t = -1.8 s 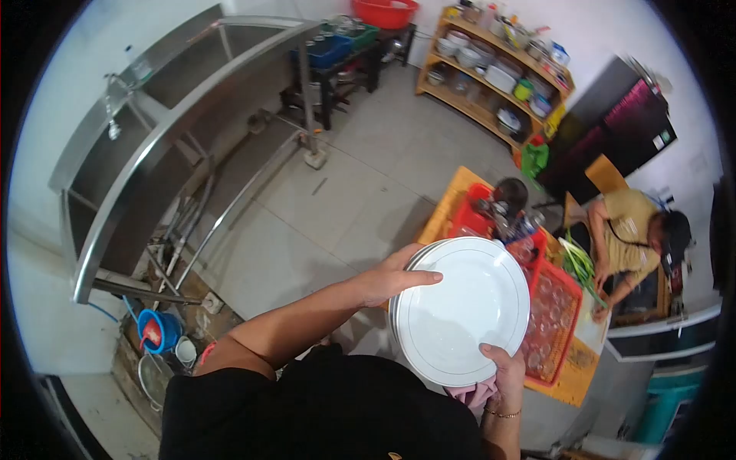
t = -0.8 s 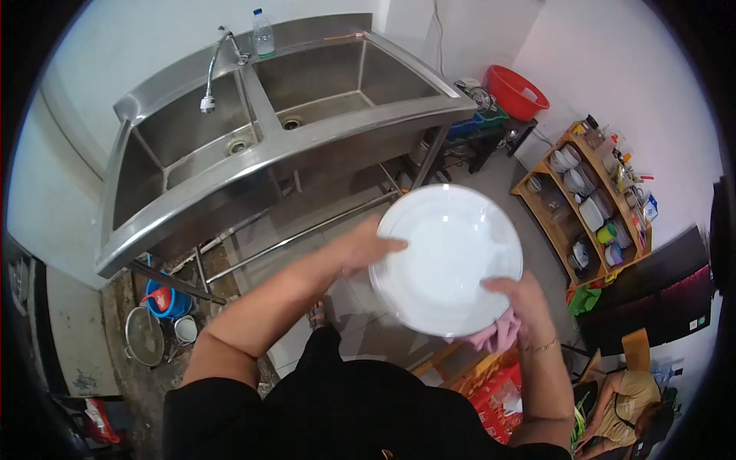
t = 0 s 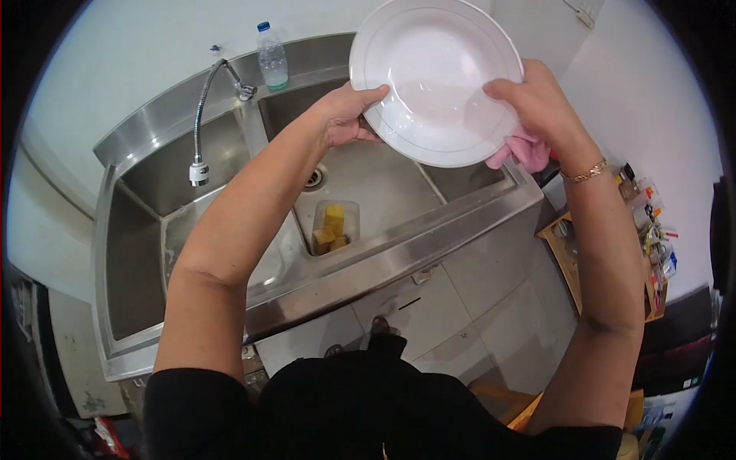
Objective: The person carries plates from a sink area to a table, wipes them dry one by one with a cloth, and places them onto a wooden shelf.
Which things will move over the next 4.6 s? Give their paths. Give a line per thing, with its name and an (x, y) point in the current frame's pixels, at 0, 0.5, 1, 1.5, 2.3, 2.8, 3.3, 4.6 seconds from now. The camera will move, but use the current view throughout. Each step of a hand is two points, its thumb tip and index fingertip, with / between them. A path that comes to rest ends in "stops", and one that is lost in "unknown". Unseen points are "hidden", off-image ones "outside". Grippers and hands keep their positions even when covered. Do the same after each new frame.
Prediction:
stack of white plates: (436, 80) (385, 72) (401, 79) (457, 112) (609, 357) (635, 337) (641, 305) (656, 214)
pink cloth: (521, 153) (456, 116) (457, 127) (481, 193) (485, 392) (537, 391) (570, 364) (626, 263)
left hand: (392, 88)/(389, 88) (357, 85)/(357, 87) (367, 92)/(360, 91) (395, 85)/(381, 82) (447, 293)/(454, 260) (522, 318)/(524, 295) (562, 295)/(557, 283) (619, 222)/(616, 220)
right hand: (490, 81)/(488, 80) (431, 69)/(427, 58) (440, 86)/(435, 74) (476, 134)/(466, 138) (499, 339)/(491, 319) (550, 350)/(539, 341) (580, 330)/(571, 328) (630, 248)/(624, 251)

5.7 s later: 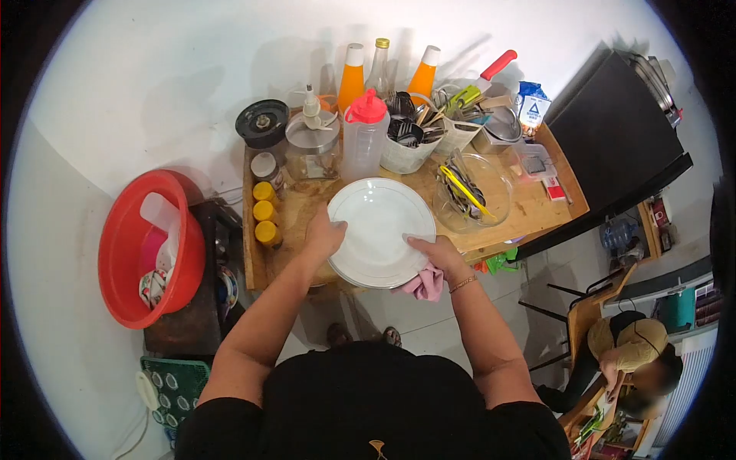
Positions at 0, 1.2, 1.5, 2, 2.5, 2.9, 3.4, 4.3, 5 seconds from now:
white plate: hidden (360, 215) (369, 220) (405, 257) (426, 271) (437, 315) (345, 347) (392, 406) (445, 393)
pink cloth: (424, 283) (465, 297) (475, 283) (409, 208) (411, 272) (427, 278) (377, 420) (387, 417) (493, 416)
left hand: (346, 220)/(330, 205) (323, 200)/(317, 192) (327, 205)/(324, 194) (354, 249)/(356, 237) (371, 275)/(374, 256) (383, 319)/(381, 298) (281, 356)/(287, 336) (354, 394)/(357, 381) (416, 394)/(415, 377)
right hand: (410, 237)/(410, 238) (462, 277)/(458, 278) (491, 261)/(481, 262) (390, 249)/(390, 216) (400, 320)/(400, 312) (411, 337)/(401, 328) (356, 414)/(347, 407) (392, 424)/(391, 419) (503, 396)/(516, 386)

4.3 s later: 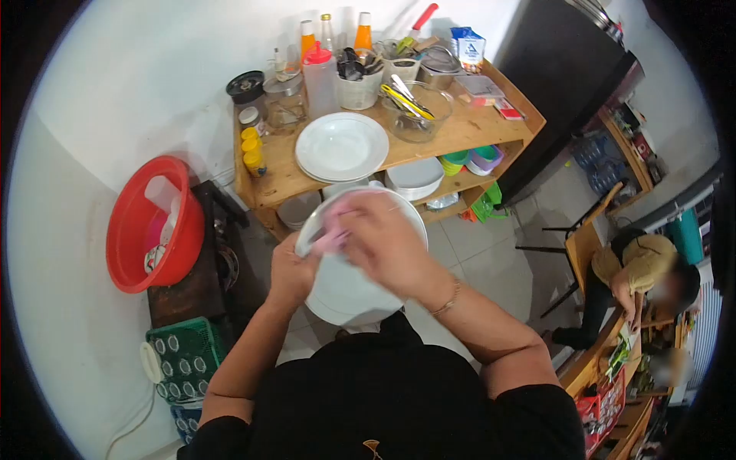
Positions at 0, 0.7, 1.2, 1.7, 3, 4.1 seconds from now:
white plate: (360, 258) (425, 268) (498, 289) (467, 296) (472, 302) (456, 283)
pink cloth: (339, 224) (489, 299) (507, 266) (474, 285) (482, 267) (467, 309)
left hand: (318, 239)/(322, 230) (391, 264)/(387, 247) (469, 267)/(470, 264) (434, 279)/(435, 276) (446, 300)/(444, 288) (420, 268)/(421, 270)
right hand: (348, 241)/(342, 224) (492, 270)/(504, 262) (503, 281)/(511, 261) (469, 306)/(469, 303) (480, 239)/(486, 241) (443, 305)/(440, 290)

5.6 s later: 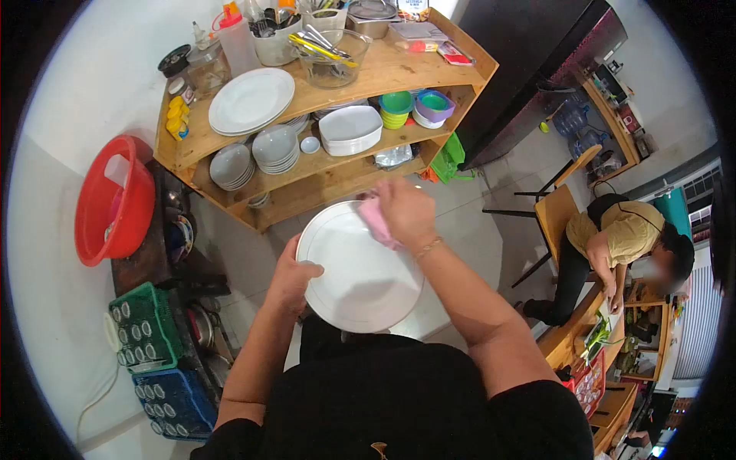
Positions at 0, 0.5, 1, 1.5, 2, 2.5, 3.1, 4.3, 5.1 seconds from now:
white plate: (360, 267) (372, 232) (345, 222) (351, 245) (344, 236) (339, 239) (353, 237) (355, 239) (355, 268)
pink cloth: (376, 220) (371, 216) (388, 232) (380, 224) (333, 272) (354, 254) (328, 273) (351, 265) (410, 217)
left hand: (322, 265)/(317, 227) (324, 215)/(336, 213) (301, 221)/(312, 217) (307, 235)/(315, 232) (306, 232)/(313, 226) (301, 234)/(310, 229) (311, 224)/(323, 227) (315, 233)/(319, 232) (314, 242)/(324, 242)
right hand: (380, 185)/(388, 193) (356, 215)/(362, 195) (360, 229)/(364, 215) (357, 229)/(354, 217) (341, 273)/(338, 259) (361, 257)/(360, 242) (334, 270)/(329, 252) (357, 285)/(351, 238) (399, 209)/(392, 211)

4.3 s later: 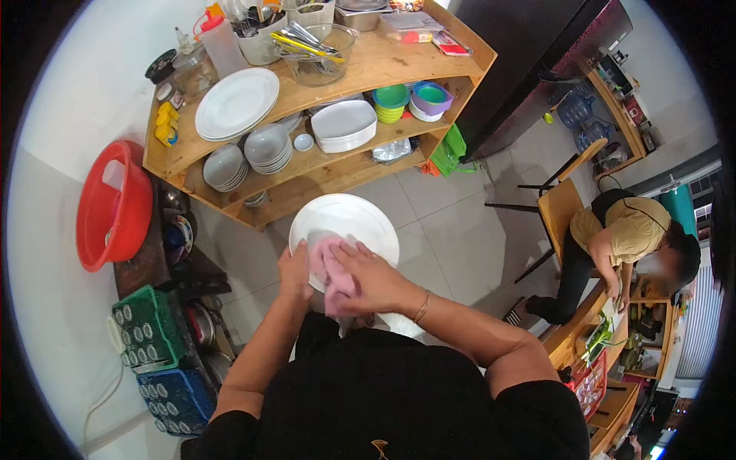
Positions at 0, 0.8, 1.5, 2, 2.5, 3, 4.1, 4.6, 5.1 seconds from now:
white plate: (344, 243) (340, 276) (330, 263) (331, 261) (340, 273) (314, 251) (254, 236) (248, 244) (270, 222)
pink cloth: (335, 274) (398, 222) (345, 225) (350, 221) (360, 215) (309, 228) (270, 205) (256, 197) (278, 249)
left hand: (303, 237)/(308, 236) (297, 251)/(309, 248) (300, 241)/(310, 238) (315, 249)/(320, 242) (317, 254)/(323, 249) (303, 239)/(311, 233) (234, 222)/(244, 220) (239, 230)/(248, 229) (260, 233)/(259, 235)
right hand: (341, 294)/(334, 245) (385, 213)/(379, 215) (336, 271)/(335, 235) (343, 239)/(344, 221) (352, 222)/(352, 227) (310, 263)/(311, 236) (268, 223)/(267, 207) (254, 200)/(254, 199) (286, 214)/(277, 230)

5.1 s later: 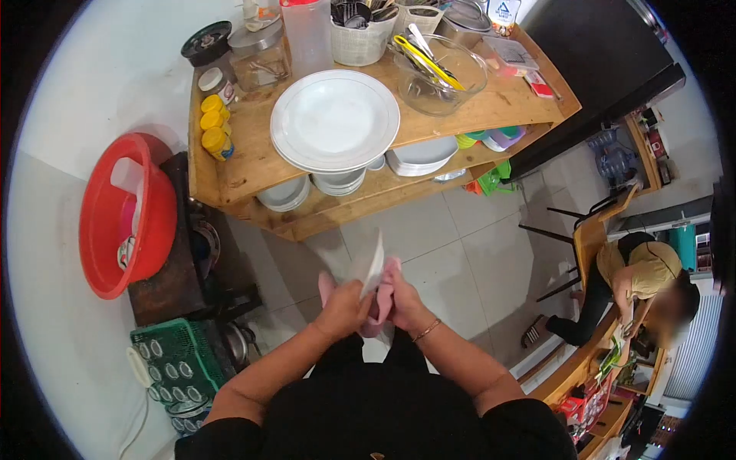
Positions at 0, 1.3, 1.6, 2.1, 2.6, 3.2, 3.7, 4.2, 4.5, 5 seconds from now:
white plate: (373, 274) (384, 218) (372, 198) (362, 149) hidden hidden hidden hidden hidden hidden
pink cloth: (377, 301) (426, 251) (414, 232) (385, 176) (356, 157) (353, 162) (351, 172) (421, 178) (436, 210) (448, 209)
left hand: (371, 292)/(365, 292) (371, 251)/(346, 236) (353, 214)/(333, 201) (336, 185)/(327, 175) (338, 261)/(338, 258) (342, 278)/(342, 276) (343, 275)/(342, 272) (322, 239)/(320, 238) (294, 155)/(274, 154) (306, 145)/(270, 136)
right hand: (390, 264)/(370, 276) (420, 219)/(412, 217) (410, 194)/(403, 191) (391, 148)/(385, 141) (383, 109)/(366, 106) (374, 101)/(355, 100) (371, 104)/(353, 103) (433, 149)/(417, 144) (454, 170)/(430, 174) (491, 182)/(465, 167)

